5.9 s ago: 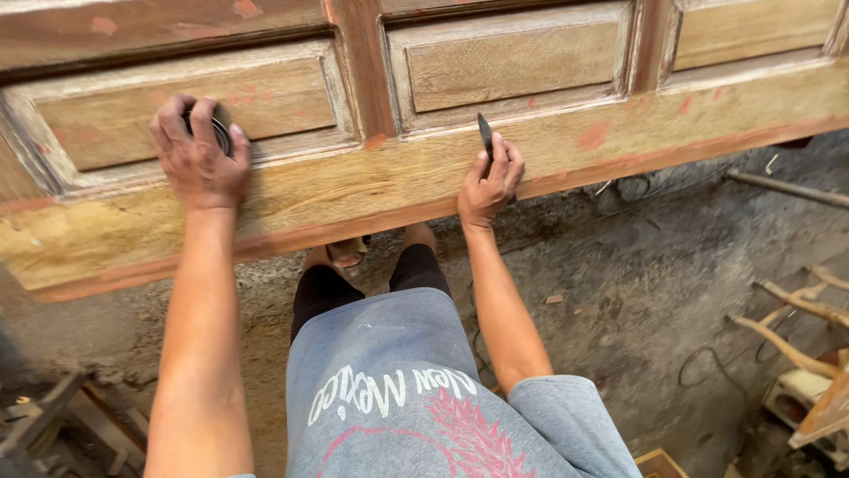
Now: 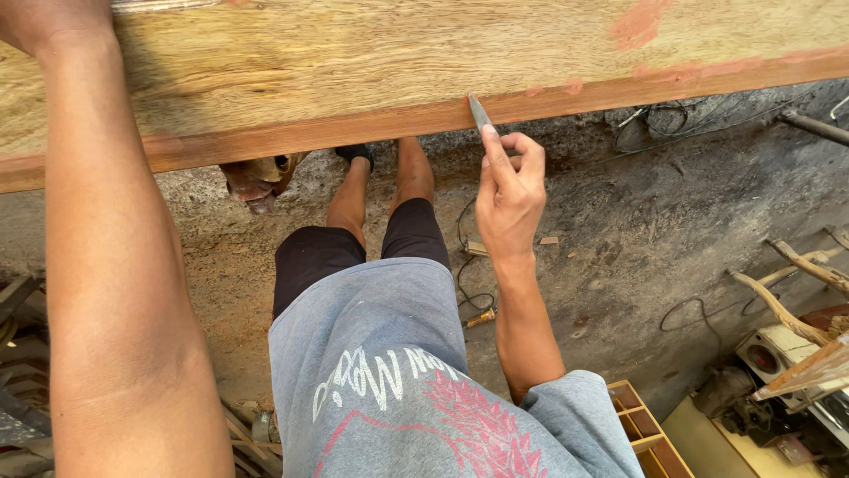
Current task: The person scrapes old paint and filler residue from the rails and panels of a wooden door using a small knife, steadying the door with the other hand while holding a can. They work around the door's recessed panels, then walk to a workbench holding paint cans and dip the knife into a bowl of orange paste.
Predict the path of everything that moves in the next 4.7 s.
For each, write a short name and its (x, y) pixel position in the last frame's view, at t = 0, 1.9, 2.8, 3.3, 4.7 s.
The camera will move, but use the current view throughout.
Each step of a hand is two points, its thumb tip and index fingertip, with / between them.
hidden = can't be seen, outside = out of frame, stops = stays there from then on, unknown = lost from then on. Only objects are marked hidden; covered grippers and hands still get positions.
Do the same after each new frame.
small putty knife: (483, 123) (431, 158) (539, 227) (598, 168) outside
right hand: (485, 159)/(483, 125) (448, 192)/(445, 167) (540, 232)/(543, 219) (596, 184)/(607, 167) (789, 35)/outside

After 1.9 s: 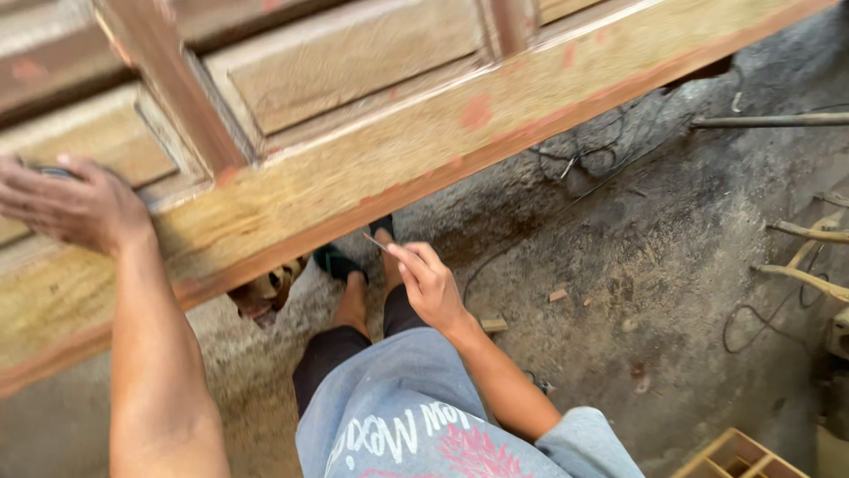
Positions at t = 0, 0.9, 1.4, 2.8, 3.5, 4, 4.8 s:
small putty knife: (381, 244) (507, 276) (524, 213) (598, 63) (618, 56) (664, 3) outside
left hand: (51, 156)/outside (291, 337)/(295, 352) (275, 343)/(282, 360) (390, 296)/(376, 302) (396, 284)/(369, 302) (399, 287)/(372, 301) (391, 255)/(359, 268)
right hand: (403, 265)/(393, 246) (510, 280)/(508, 269) (529, 226)/(531, 210) (603, 86)/(600, 64) (622, 70)/(623, 49) outside/(659, 8) outside

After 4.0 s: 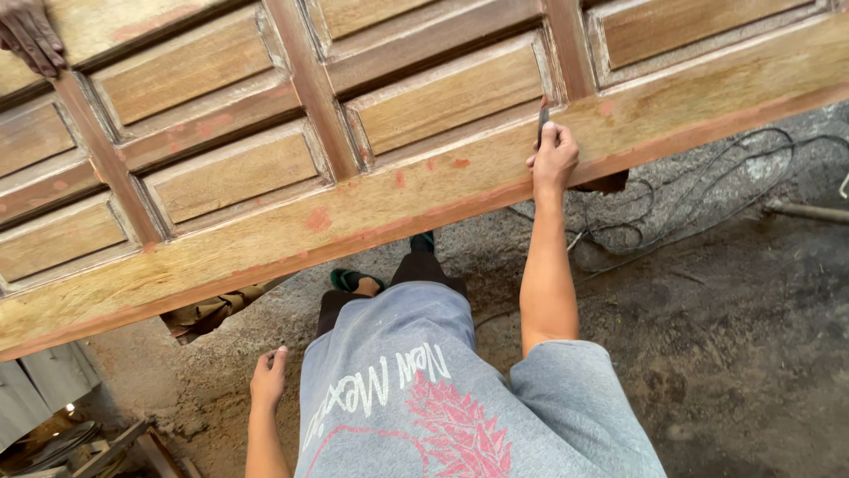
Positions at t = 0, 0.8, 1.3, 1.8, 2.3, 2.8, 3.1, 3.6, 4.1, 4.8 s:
small putty knife: (543, 125) (535, 114) (541, 110) (551, 115) (493, 89) outside outside (322, 6) (308, 8) (316, 16)
small round metal tin: hidden hidden (266, 258) (255, 178) (196, 108) (200, 111) stops
left hand: (286, 340)/(276, 345) (281, 315)/(270, 318) (281, 249)/(258, 236) (273, 172)/(247, 158) (217, 100)/(177, 79) (217, 101)/(185, 89) (220, 107)/(188, 95) stops
right hand: (550, 119)/(541, 128) (541, 109)/(544, 115) (545, 110)/(549, 114) (552, 114)/(559, 116) (494, 103)/(493, 89) outside (340, 7)/outside (348, 19)/(324, 4) (334, 12)/(311, 1) (332, 40)/(320, 22)

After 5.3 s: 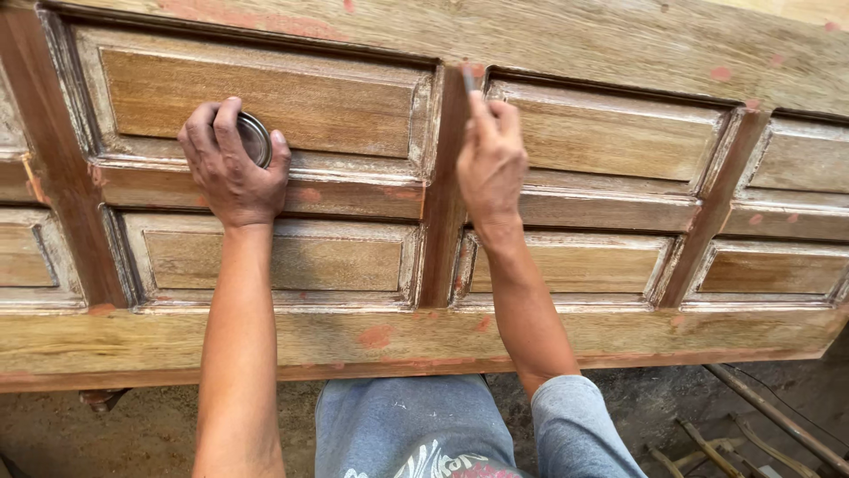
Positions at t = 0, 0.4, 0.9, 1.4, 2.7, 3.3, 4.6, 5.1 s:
small putty knife: (471, 85) (459, 91) (483, 80) (452, 80) (496, 240) (505, 244) (487, 220) (500, 244)
left hand: (275, 136)/(236, 107) (273, 136)/(233, 102) (272, 135)/(233, 99) (275, 131)/(230, 98) (266, 139)/(227, 103) (266, 139)/(228, 101) (265, 132)/(207, 98) (264, 139)/(198, 109)
right hand: (476, 121)/(475, 96) (466, 122)/(466, 96) (497, 110)/(482, 81) (467, 112)/(459, 86) (501, 253)/(502, 232) (509, 260)/(510, 235) (497, 233)/(483, 210) (511, 260)/(494, 237)

